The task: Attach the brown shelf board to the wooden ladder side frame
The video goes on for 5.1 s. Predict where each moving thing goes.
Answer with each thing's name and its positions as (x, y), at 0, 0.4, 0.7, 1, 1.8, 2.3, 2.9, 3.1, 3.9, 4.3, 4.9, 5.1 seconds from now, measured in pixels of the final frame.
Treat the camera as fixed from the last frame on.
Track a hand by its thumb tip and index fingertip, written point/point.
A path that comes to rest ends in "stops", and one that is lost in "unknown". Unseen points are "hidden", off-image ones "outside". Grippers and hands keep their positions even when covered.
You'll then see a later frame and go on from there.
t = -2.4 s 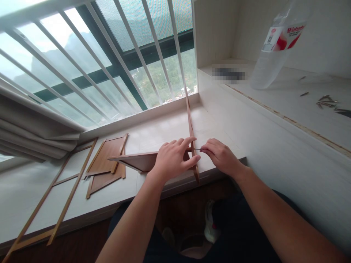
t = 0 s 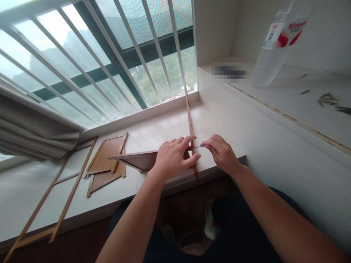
right hand: (205, 147)/(200, 147) (205, 147)/(199, 148) (205, 147)/(199, 147) (206, 146)/(200, 146) (205, 147)/(199, 146) (200, 153)/(195, 152) (202, 149)/(197, 146) stops

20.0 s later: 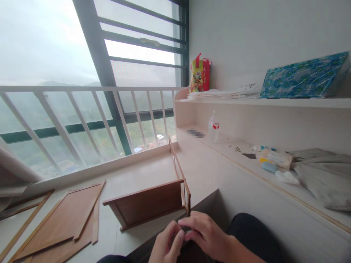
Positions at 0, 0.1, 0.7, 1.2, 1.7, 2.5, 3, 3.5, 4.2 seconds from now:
brown shelf board: (149, 205) (149, 205) (150, 197) (151, 193) (155, 194) (156, 206) (157, 212) (148, 197) (148, 197)
small metal hex key: hidden hidden (190, 177) (191, 175) (189, 178) (187, 182) (185, 185) (182, 186) (182, 185)
left hand: (185, 231)/(183, 245) (184, 213)/(181, 226) (186, 176)/(185, 184) (191, 179)/(192, 176) (185, 177)/(186, 178) (186, 176)/(180, 166) (176, 191)/(174, 188) (177, 183)/(174, 185) (176, 181)/(184, 174)
right hand: (186, 236)/(179, 225) (184, 217)/(176, 203) (193, 175)/(190, 178) (196, 169)/(194, 175) (193, 173)/(193, 180) (188, 179)/(187, 185) (188, 179)/(188, 185) (186, 179)/(181, 179) (185, 178)/(181, 180)

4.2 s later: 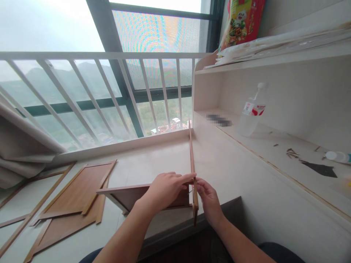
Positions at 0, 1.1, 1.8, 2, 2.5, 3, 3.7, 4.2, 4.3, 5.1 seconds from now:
small metal hex key: (191, 191) hidden (208, 188) (207, 188) (206, 184) (207, 181) (208, 185) (206, 183) (205, 183) (203, 181)
left hand: (183, 184)/(195, 176) (199, 185)/(201, 174) stops
right hand: (197, 184)/(191, 183) (198, 186)/(192, 185) (211, 189)/(207, 190) (211, 188)/(207, 190) (209, 181)/(210, 180) (210, 179)/(213, 179) (207, 184)/(212, 186) (206, 182)/(206, 180) (206, 182)/(207, 180) (205, 184)/(200, 176)

